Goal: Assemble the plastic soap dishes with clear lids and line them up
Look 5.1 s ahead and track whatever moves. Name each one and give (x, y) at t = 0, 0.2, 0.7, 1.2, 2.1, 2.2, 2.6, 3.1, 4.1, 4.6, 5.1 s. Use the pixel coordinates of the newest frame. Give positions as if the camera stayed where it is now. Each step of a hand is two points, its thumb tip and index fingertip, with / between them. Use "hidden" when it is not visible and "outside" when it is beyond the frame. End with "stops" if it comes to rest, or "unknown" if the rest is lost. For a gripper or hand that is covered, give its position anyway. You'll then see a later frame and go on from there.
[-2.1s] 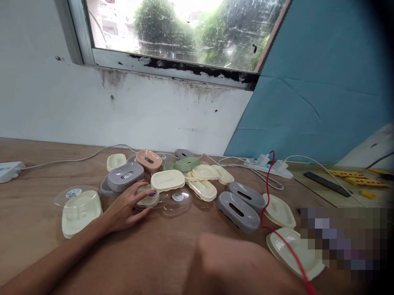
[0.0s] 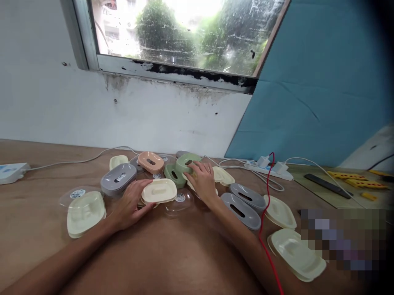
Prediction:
green slotted soap tray: (188, 162) (185, 180) (179, 231) (173, 235) (170, 231) (169, 230) (168, 228) (165, 227) (164, 210) (171, 227) (172, 229)
cream soap dish base: (159, 191) (158, 191) (158, 190) (158, 190) (168, 229) (167, 228) (182, 205) (185, 200) (183, 245) (171, 248) (172, 250)
left hand: (153, 202)/(153, 183) (154, 202)/(153, 182) (153, 201)/(152, 181) (153, 202)/(151, 182) (157, 250)/(161, 219) (157, 250)/(162, 215) (156, 247)/(162, 197) (154, 237)/(158, 194) (155, 223)/(150, 192) (160, 253)/(167, 209) (160, 255)/(171, 210)
right hand: (187, 172)/(187, 168) (185, 196)/(185, 190) (160, 262)/(168, 246) (179, 263)/(169, 223) (178, 261)/(171, 214) (177, 256)/(171, 214) (188, 219)/(189, 198) (194, 203)/(191, 198) (194, 259)/(195, 226) (181, 263)/(181, 205) (182, 258)/(177, 209)

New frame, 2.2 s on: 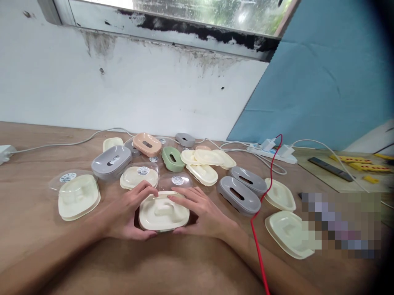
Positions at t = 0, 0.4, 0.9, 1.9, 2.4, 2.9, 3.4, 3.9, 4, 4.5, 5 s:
green slotted soap tray: (165, 215) (163, 213) (160, 211) (159, 195) (167, 211) (168, 213) (166, 215) (166, 215) (167, 215) (165, 217) (165, 214)
cream soap dish base: (164, 211) (180, 189) (183, 184) (179, 229) (167, 230) (168, 232) (166, 234) (166, 236) (166, 235) (165, 238) (165, 233)
left hand: (153, 231)/(158, 199) (152, 229)/(158, 181) (150, 220)/(153, 177) (150, 207)/(144, 176) (156, 235)/(164, 193) (156, 236)/(167, 194) (153, 238)/(168, 195) (151, 239)/(167, 196) (151, 236)/(166, 195) (150, 241)/(166, 200) (150, 233)/(165, 195)
right hand: (173, 237)/(168, 198) (185, 203)/(187, 182) (193, 187)/(189, 182) (191, 243)/(192, 210) (177, 243)/(178, 189) (178, 239)/(174, 192) (177, 242)/(173, 197) (178, 243)/(172, 197) (178, 241)/(173, 197) (177, 246)/(170, 201) (176, 243)/(174, 194)

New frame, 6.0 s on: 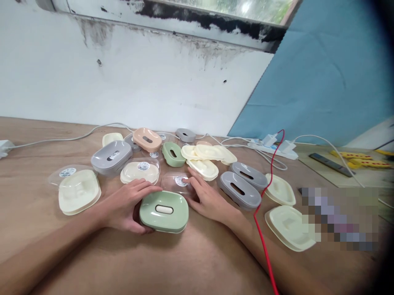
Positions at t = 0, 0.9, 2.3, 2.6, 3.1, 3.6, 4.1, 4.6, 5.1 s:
green slotted soap tray: (164, 211) (168, 202) (180, 195) (171, 206) (147, 217) (127, 193) (121, 176) stops
clear lid with sticker: (179, 181) (169, 196) (179, 186) (170, 194) (150, 200) (135, 184) (122, 169) stops
cream soap dish base: (139, 173) (139, 173) (144, 174) (141, 176) (138, 160) (141, 163) (166, 194) (160, 197) (163, 203)
clear lid with sticker: (143, 167) (143, 167) (144, 165) (144, 166) (140, 147) (141, 148) (172, 178) (166, 182) (171, 187)
left hand: (148, 229)/(163, 193) (152, 219)/(162, 184) (143, 183)/(146, 158) (146, 186)/(143, 159) (143, 168)/(137, 142) (143, 172)/(135, 141) (170, 207)/(167, 167) (163, 208)/(163, 175) (168, 218)/(165, 179)
right hand: (184, 196)/(181, 182) (174, 222)/(177, 184) (178, 218)/(182, 176) (177, 225)/(174, 192) (156, 227)/(153, 192) (141, 194)/(143, 181) (180, 167)/(178, 161) (180, 172)/(181, 167) (175, 174)/(178, 166)

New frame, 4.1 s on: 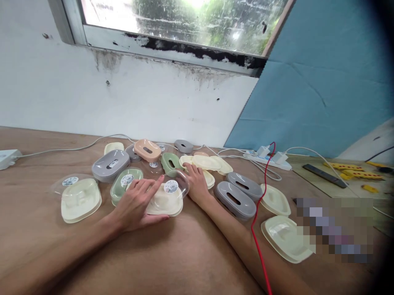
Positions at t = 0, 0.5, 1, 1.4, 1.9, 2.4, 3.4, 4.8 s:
green slotted soap tray: (172, 164) (172, 167) (172, 169) (178, 158) (187, 160) (183, 176) (171, 200) (172, 204)
cream soap dish base: (164, 202) (158, 205) (161, 212) (164, 203) (172, 204) (172, 204) (171, 215) (171, 220)
clear lid with sticker: (170, 187) (165, 191) (169, 197) (168, 187) (171, 184) (161, 172) stops
left hand: (168, 216)/(166, 177) (161, 217)/(162, 184) (166, 228)/(164, 188) (167, 213)/(165, 180) (170, 195)/(167, 175) (152, 180)/(157, 172) (158, 213)/(159, 195) (158, 181)/(159, 173)
right hand: (178, 177)/(177, 171) (178, 182)/(179, 177) (173, 184)/(176, 176) (182, 174)/(180, 166) (194, 181)/(191, 168) (197, 196)/(193, 182) (185, 218)/(180, 207) (183, 225)/(184, 194)

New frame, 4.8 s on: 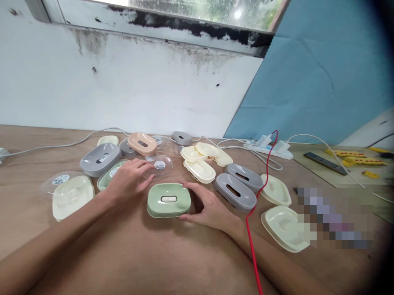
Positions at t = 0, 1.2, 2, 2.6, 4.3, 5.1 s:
green slotted soap tray: (110, 178) (110, 178) (110, 178) (121, 181) (118, 179) (118, 179)
green slotted soap tray: (169, 200) (169, 202) (168, 203) (147, 195) (147, 178) (147, 178)
clear lid with sticker: (113, 172) (113, 172) (113, 172) (120, 175) stops
clear lid with sticker: (158, 166) (170, 195) (169, 197) (150, 187) (148, 171) (148, 171)
cream soap dish base: (72, 197) (72, 197) (72, 197) (72, 197) (64, 213) (173, 213)
clear lid with sticker: (60, 181) (60, 181) (60, 181) (60, 181) hidden (138, 213)
left hand: (154, 176)/(155, 167) (160, 219)/(164, 189) (153, 216)/(164, 191) (122, 172)/(107, 177) unknown
right hand: (181, 219)/(182, 188) (182, 216)/(179, 186) (183, 215)/(176, 189) (157, 213)/(151, 188) (63, 267)/(74, 225) (176, 235)/(185, 217)

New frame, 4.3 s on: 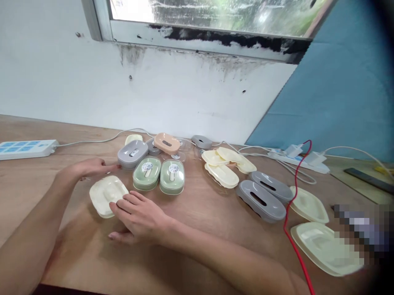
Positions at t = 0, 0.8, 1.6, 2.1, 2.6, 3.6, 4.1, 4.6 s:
cream soap dish base: (109, 196) (204, 209) (205, 204) (205, 205) (211, 199) (211, 215) (199, 226) (206, 226)
clear lid with sticker: hidden (170, 205) (170, 173) (163, 164) stops
grey slotted soap tray: (133, 152) (133, 152) (133, 152) (139, 153) (132, 152) (198, 203) (198, 209) (200, 212)
right hand: (105, 242)/(112, 209) (201, 233)/(209, 217) (201, 228)/(195, 204) (203, 225)/(195, 206) (200, 212)/(200, 194) (211, 230)/(202, 179) (203, 234)/(198, 187) (204, 236)/(199, 193)

